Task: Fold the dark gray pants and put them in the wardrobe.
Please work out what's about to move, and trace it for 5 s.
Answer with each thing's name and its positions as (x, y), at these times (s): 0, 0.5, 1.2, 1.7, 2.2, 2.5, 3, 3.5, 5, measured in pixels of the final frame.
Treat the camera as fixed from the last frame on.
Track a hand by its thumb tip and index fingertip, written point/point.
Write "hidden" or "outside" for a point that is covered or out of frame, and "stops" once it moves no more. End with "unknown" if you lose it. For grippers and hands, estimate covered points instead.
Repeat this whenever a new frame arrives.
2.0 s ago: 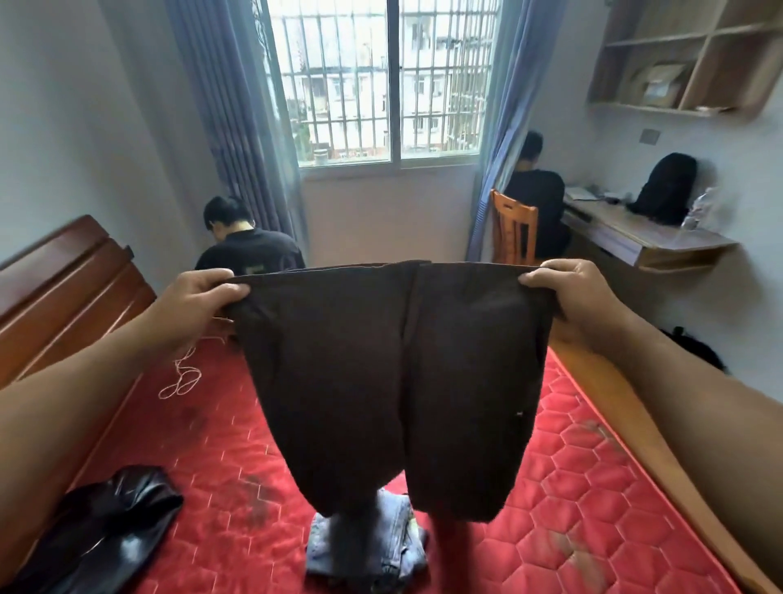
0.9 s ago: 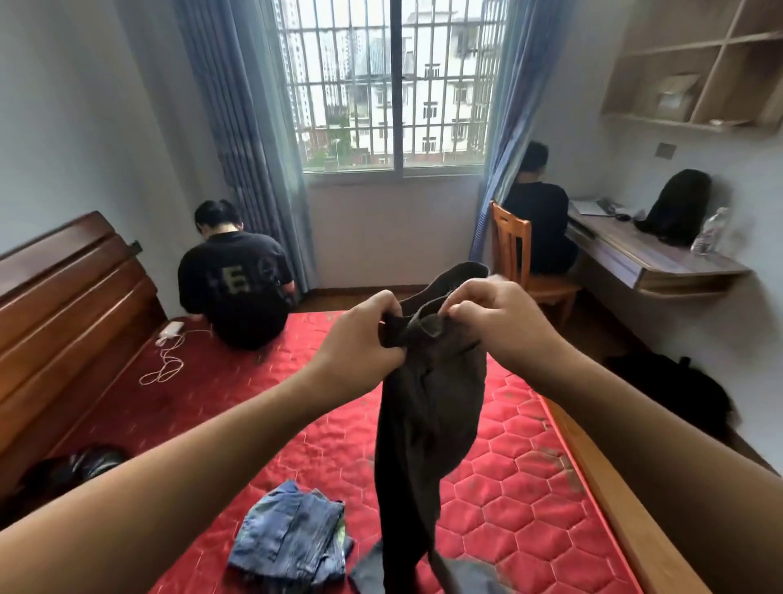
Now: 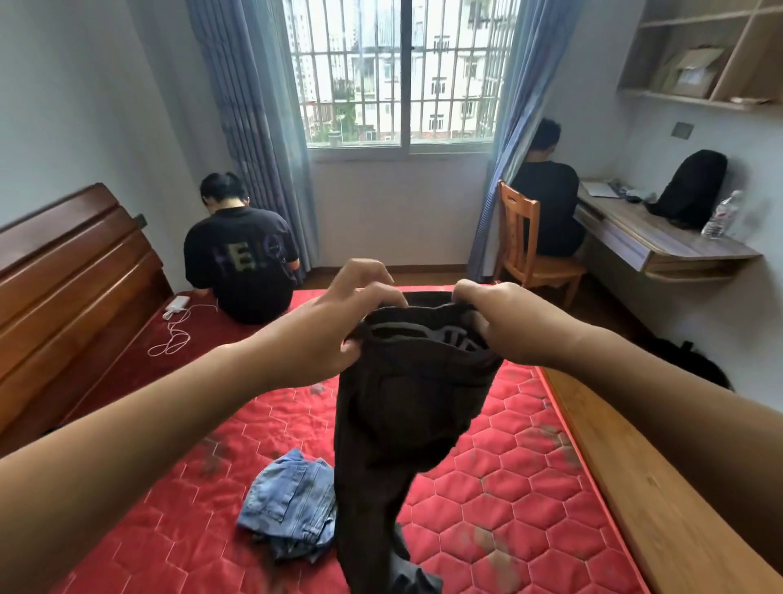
dark gray pants: (398, 416) (397, 439) (402, 402) (411, 401) (373, 376) (323, 363) (262, 326) (276, 354) (463, 424)
left hand: (362, 341)/(401, 313) (351, 338)/(331, 341) (338, 291)/(357, 221) (426, 293)/(408, 278) (365, 249)/(346, 239) (298, 240)/(292, 227) (148, 169)/(184, 156) (242, 208)/(241, 195) (434, 364)/(431, 357)
right hand: (467, 313)/(453, 308) (464, 322)/(447, 338) (464, 290)/(469, 234) (449, 355)/(449, 306) (480, 344)/(460, 363) (426, 345)/(404, 351) (373, 363)/(359, 373) (337, 369)/(332, 351) (501, 373)/(494, 362)

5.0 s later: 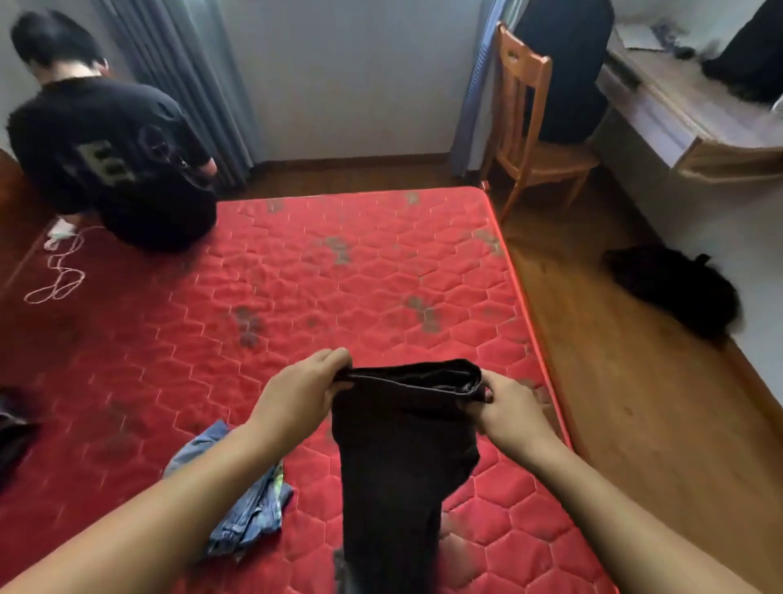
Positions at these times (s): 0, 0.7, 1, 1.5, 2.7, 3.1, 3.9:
dark gray pants: (398, 465) (386, 409) (387, 410) (391, 428) (403, 430) stops
left hand: (349, 385)/(343, 376) (345, 485)/(334, 470) (354, 527)/(350, 516) (347, 568)/(356, 560) (352, 528)/(349, 497) (364, 501)/(366, 474) (382, 384)/(377, 361)
right hand: (457, 403)/(448, 384) (420, 471)/(431, 466) (402, 526)/(410, 516) (391, 574)/(388, 567) (390, 540)/(398, 512) (387, 500)/(400, 479) (392, 384)/(401, 361)

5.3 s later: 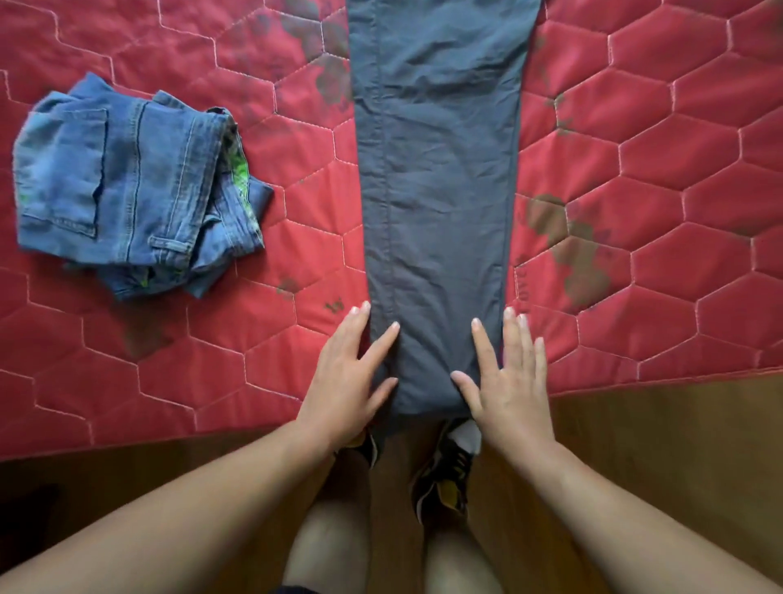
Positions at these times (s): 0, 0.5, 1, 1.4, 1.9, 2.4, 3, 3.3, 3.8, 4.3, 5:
dark gray pants: (438, 171) (425, 175) (441, 95) (440, 107) (438, 143) (438, 154) (443, 138) (441, 109) (437, 104) (439, 115) (438, 69)
left hand: (394, 379)/(392, 323) (350, 374)/(396, 350) (392, 171)/(406, 159) (391, 254)/(402, 242) (385, 303)/(393, 305) (395, 228)/(394, 209) (389, 270)/(395, 268) (384, 106)/(386, 93) (390, 276)/(398, 268) (382, 179)/(383, 179) (384, 136)/(368, 125)
right hand: (460, 372)/(480, 326) (515, 400)/(474, 366) (526, 166)/(507, 177) (472, 243)/(467, 233) (479, 301)/(467, 293) (469, 234)/(482, 228) (463, 277)/(456, 272) (479, 126)/(469, 113) (480, 263)/(471, 254) (475, 177)/(476, 178) (471, 129)/(468, 138)

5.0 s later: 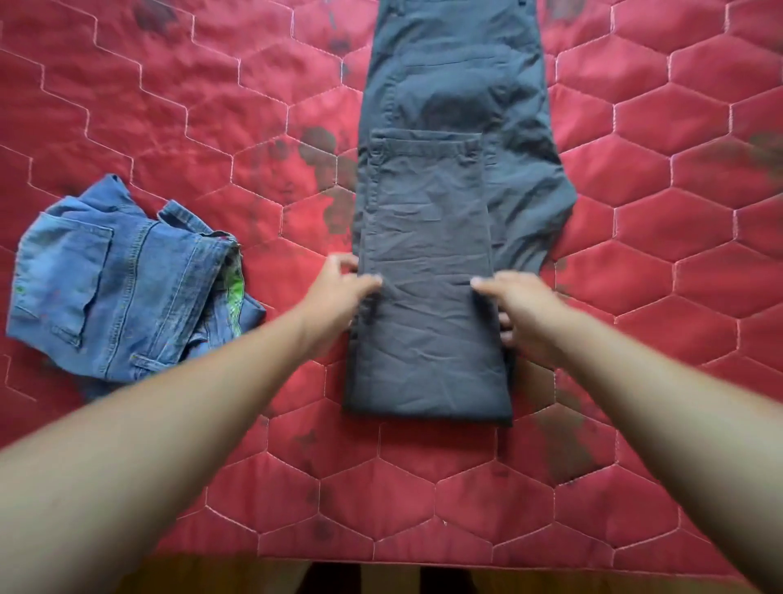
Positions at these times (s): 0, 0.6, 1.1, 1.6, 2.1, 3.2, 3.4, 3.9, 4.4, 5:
dark gray pants: (447, 202) (446, 250) (446, 247) (443, 250) (448, 221) (448, 269) (441, 318) (439, 321) (437, 320) (437, 308)
left hand: (380, 282)/(367, 265) (366, 414)/(351, 388) (396, 346)/(393, 299) (403, 232)/(396, 181) (381, 29)/outside (377, 421)/(353, 376) (376, 468)/(350, 409) (376, 259)/(359, 233) (377, 186)/(375, 183) (415, 198)/(402, 147)
right hand: (467, 286)/(464, 289) (472, 429)/(490, 386) (434, 351)/(445, 306) (446, 235)/(459, 183) (492, 41)/(515, 19) (471, 421)/(480, 411) (469, 468)/(481, 463) (460, 260)/(466, 251) (465, 187)/(471, 176) (437, 204)/(453, 154)

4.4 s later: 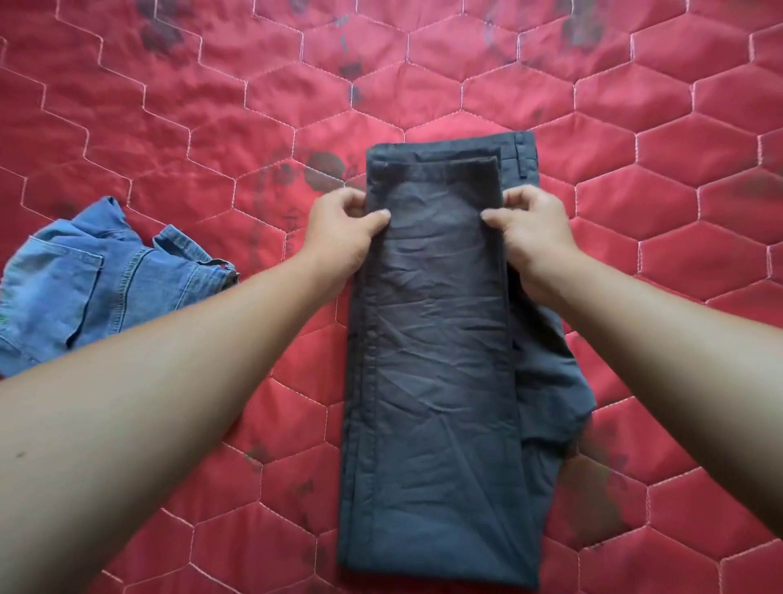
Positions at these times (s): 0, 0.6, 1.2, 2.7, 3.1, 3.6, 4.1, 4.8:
dark gray pants: (450, 361) (450, 348) (450, 348) (483, 282) (459, 361) (462, 326) (452, 326) (452, 326)
left hand: (386, 216)/(384, 213) (426, 227)/(413, 174) (395, 411)/(389, 352) (377, 243)/(406, 253) (389, 455)/(392, 435) (379, 307)/(381, 287) (422, 298)/(410, 239) (406, 353)/(402, 296)
right hand: (480, 218)/(488, 207) (450, 234)/(466, 181) (482, 398)/(501, 337) (557, 261)/(540, 270) (524, 454)/(512, 449) (514, 277)/(513, 270) (451, 282)/(469, 226) (466, 353)/(485, 294)

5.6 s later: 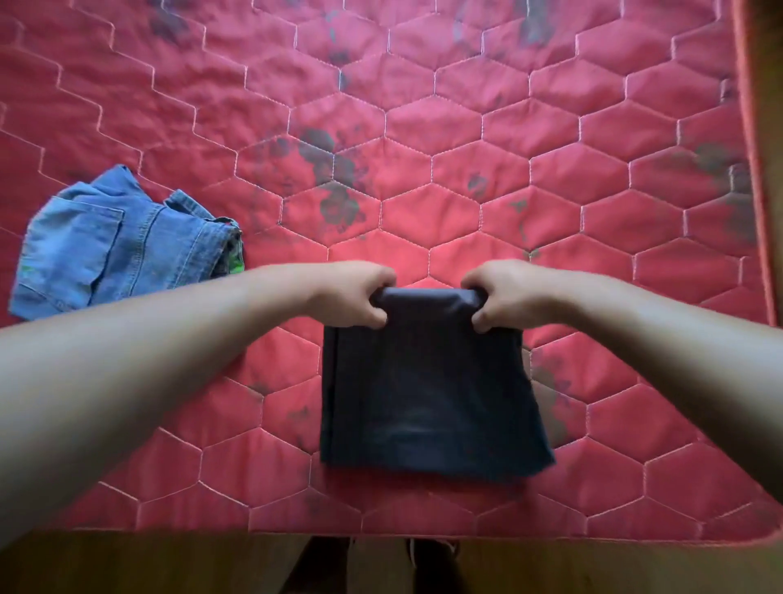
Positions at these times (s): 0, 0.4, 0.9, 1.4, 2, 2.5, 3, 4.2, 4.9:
dark gray pants: (431, 386) (433, 203) (419, 260) (419, 260) (418, 269) (304, 245) hidden hidden hidden
left hand: (379, 316)/(372, 302) (369, 277)/(376, 252) (400, 274)/(394, 230) (403, 254)/(396, 210) (368, 256)/(358, 251) (139, 257)/(151, 195) unknown
right hand: (481, 325)/(488, 311) (499, 283)/(491, 252) (410, 278)/(428, 233) (422, 249)/(438, 203) (465, 266)/(467, 263) (416, 249)/(418, 182) unknown

